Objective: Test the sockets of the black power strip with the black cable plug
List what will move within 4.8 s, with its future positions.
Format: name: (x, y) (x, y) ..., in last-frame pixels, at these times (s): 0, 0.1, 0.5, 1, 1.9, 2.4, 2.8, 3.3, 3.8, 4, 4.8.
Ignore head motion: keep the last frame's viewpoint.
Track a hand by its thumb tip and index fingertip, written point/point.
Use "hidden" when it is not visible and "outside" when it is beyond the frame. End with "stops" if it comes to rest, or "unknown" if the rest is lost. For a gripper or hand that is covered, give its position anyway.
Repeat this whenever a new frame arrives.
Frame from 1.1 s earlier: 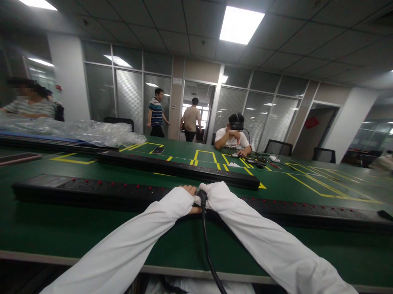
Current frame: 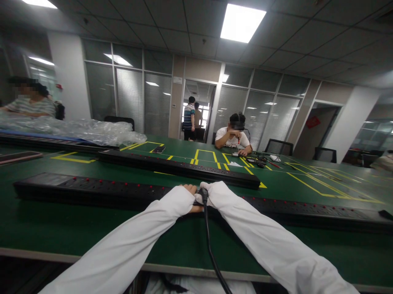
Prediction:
black cable plug: (204, 194) (204, 195) (204, 194) (205, 194) (203, 195) (196, 195) (198, 195) (198, 194) (212, 189) (221, 186) (207, 191)
long black power strip with red lights: (201, 203) (201, 203) (201, 203) (201, 202) (199, 203) (192, 202) stops
right hand: (198, 198)/(203, 192) (198, 199)/(203, 192) (198, 198)/(203, 192) (198, 198)/(203, 192) (200, 195)/(203, 190) (192, 200)/(197, 191) (192, 199)/(198, 192) (192, 197)/(198, 190) (204, 188)/(207, 187) (212, 185)/(215, 188) (199, 191)/(203, 187)

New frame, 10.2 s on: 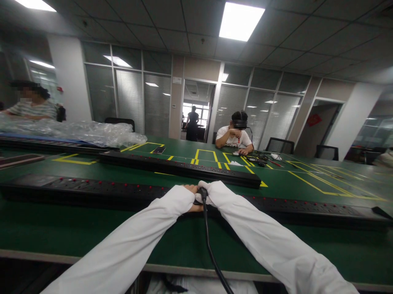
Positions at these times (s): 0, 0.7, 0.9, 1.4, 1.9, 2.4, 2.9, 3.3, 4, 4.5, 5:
black cable plug: (203, 194) (203, 194) (204, 193) (204, 193) (203, 193) (203, 193) (203, 193) (203, 194) (209, 183) (215, 183) (218, 190)
right hand: (201, 196)/(201, 190) (201, 195)/(201, 189) (201, 194)/(202, 188) (199, 194)/(203, 189) (199, 197)/(202, 188) (198, 198)/(201, 189) (197, 197)/(200, 190) (199, 195)/(200, 189) (201, 184)/(201, 185) (205, 183)/(207, 184) (209, 190)/(213, 187)

